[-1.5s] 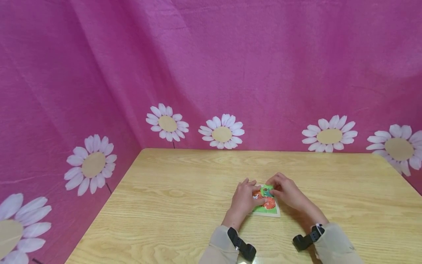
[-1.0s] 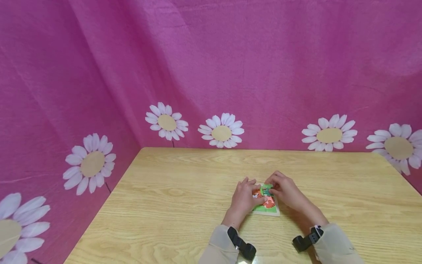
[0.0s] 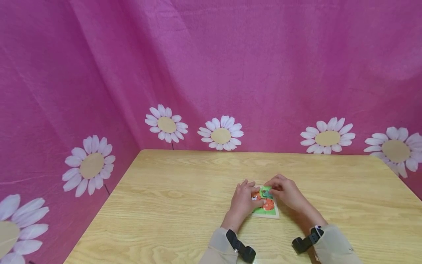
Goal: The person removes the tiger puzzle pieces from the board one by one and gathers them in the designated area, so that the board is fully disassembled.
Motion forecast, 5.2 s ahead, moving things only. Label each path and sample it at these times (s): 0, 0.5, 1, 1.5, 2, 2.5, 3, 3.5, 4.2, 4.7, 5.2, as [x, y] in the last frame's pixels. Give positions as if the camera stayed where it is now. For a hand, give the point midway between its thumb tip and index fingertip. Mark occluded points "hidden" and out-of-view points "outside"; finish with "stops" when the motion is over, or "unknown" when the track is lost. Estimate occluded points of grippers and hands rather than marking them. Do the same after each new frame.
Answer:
green puzzle piece with dark leaves: [266, 192] [268, 192] [272, 192] [277, 192] [282, 193] [286, 193] [285, 193] [285, 194] [286, 195] [285, 196] hidden
right hand: [267, 186] [270, 184] [274, 184] [278, 185] [282, 185] [285, 186] [284, 187] [284, 188] [284, 188] [278, 187] [271, 192]

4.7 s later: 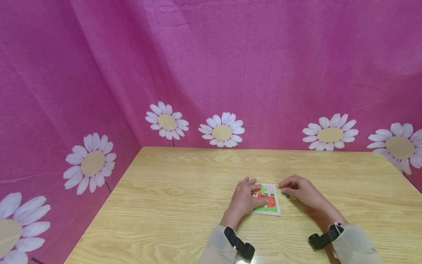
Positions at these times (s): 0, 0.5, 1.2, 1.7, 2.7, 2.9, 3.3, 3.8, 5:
right hand: [279, 185] [272, 189] [268, 193] [269, 193] [271, 192] [271, 192] [271, 191] [271, 192] [274, 189]

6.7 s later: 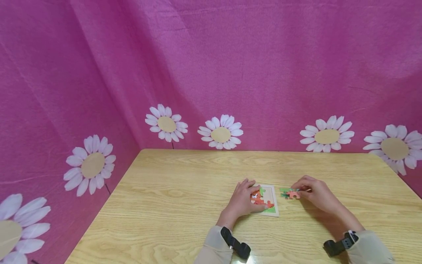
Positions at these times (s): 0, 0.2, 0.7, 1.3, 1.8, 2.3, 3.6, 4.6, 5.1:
right hand: [293, 188] [295, 187] [300, 187] [300, 188] [299, 188] [298, 188] [275, 196] [269, 201] [270, 201]

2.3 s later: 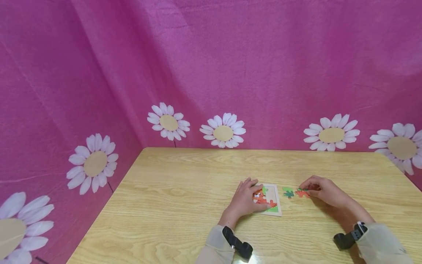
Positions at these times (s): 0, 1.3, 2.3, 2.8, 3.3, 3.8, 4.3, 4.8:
orange and green corner puzzle piece: [273, 207] [273, 207] [271, 207] [271, 206] [272, 205] [273, 204] [277, 203] [283, 200]
right hand: [301, 188] [278, 195] [271, 201] [273, 200] [274, 199] [274, 197] [278, 195] [284, 193]

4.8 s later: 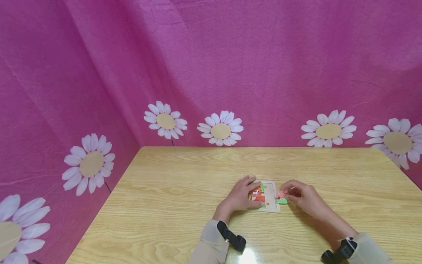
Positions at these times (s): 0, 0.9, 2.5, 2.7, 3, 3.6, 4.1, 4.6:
orange and green corner puzzle piece: [282, 197] [299, 194] [318, 192] stops
right hand: [282, 190] [299, 187] [317, 185] [318, 185] [318, 185] [316, 184] stops

